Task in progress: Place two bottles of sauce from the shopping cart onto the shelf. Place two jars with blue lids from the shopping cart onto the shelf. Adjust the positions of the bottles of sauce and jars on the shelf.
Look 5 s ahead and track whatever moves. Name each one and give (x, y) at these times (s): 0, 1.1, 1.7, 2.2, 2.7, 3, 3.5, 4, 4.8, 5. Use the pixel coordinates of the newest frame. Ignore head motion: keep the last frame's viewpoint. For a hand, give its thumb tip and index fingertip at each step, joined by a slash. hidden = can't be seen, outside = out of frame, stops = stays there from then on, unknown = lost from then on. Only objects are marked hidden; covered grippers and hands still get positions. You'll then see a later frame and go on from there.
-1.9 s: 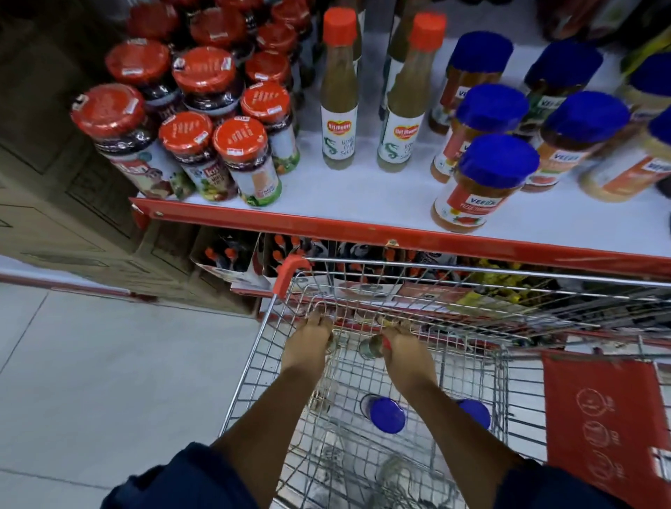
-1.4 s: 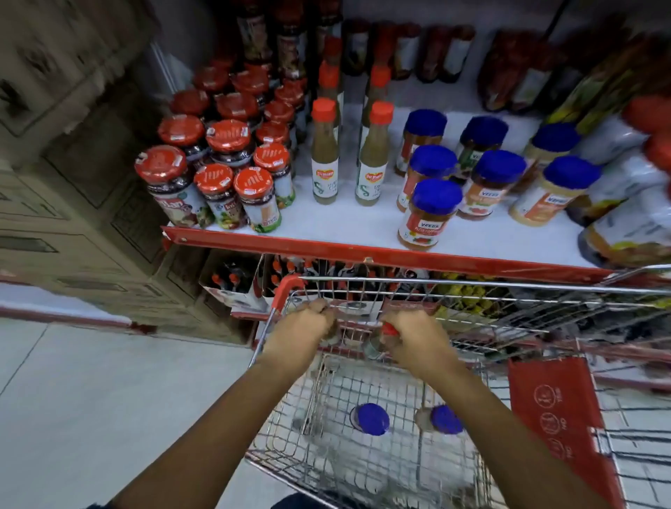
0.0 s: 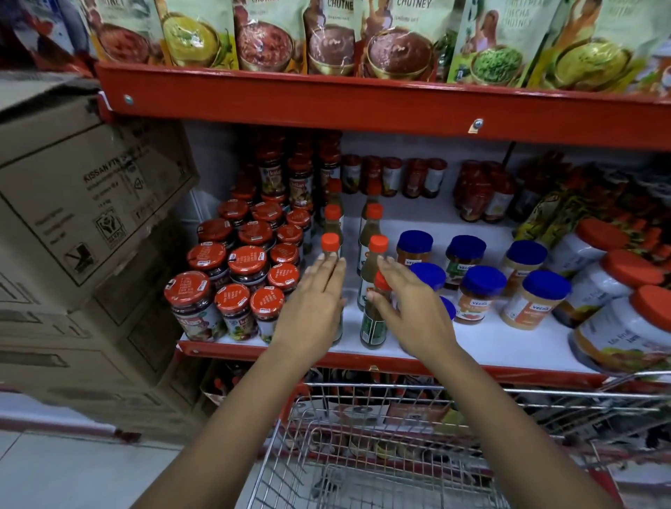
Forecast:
green sauce bottle with orange cap: (337, 330) (337, 330) (337, 330) (337, 330) (337, 330) (337, 330) (337, 330) (333, 323) (327, 313) (328, 315)
blue-lidded jar with green label: hidden hidden outside (522, 433) (529, 336) (515, 337) (504, 331) stops
blue-lidded jar of beige spread: hidden outside outside (603, 444) (565, 332) (546, 339) (553, 333) stops
left hand: (344, 294)/(342, 254) outside outside (525, 451)/(532, 404) (529, 333)/(530, 307) (517, 331)/(517, 313) (520, 334)/(519, 289) (364, 295)/(364, 255) (330, 270)/(337, 264) (342, 271)/(333, 263)
right hand: (372, 290)/(379, 254) outside outside (640, 463)/(608, 423) (594, 330)/(581, 308) (570, 336)/(556, 316) (548, 343)/(554, 301) (406, 303)/(412, 255) (381, 280)/(379, 269) (367, 280)/(382, 266)

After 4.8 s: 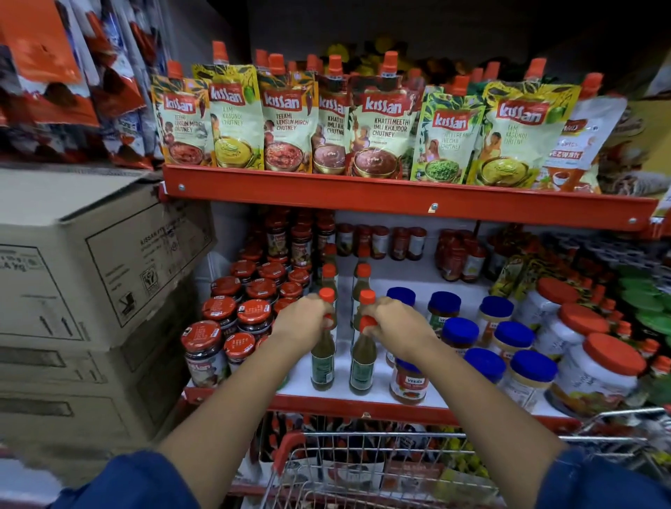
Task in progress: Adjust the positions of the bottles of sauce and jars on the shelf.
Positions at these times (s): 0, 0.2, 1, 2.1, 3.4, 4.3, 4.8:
left hand: (327, 318)/(332, 314) (336, 319)/(329, 313) (328, 325)/(327, 315) (363, 337)/(349, 306) (458, 334)/(470, 345) (465, 351)/(482, 349) (472, 354)/(465, 356)
right hand: (369, 327)/(368, 318) (357, 327)/(370, 316) (361, 326)/(370, 322) (378, 341)/(388, 307) (519, 364)/(509, 357) (521, 357)/(490, 351) (524, 357)/(495, 352)

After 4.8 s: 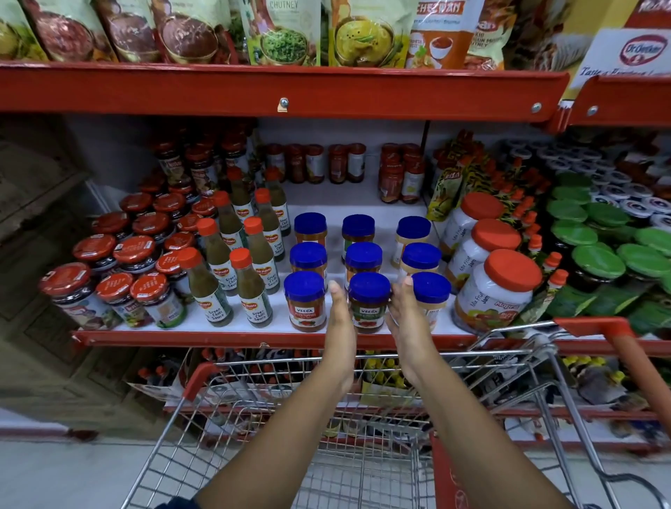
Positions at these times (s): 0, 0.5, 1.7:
left hand: (336, 281)/(351, 282) (408, 278)/(430, 279) (392, 275)/(428, 274)
right hand: (405, 279)/(386, 275) (468, 270)/(439, 278) (474, 280)/(443, 277)

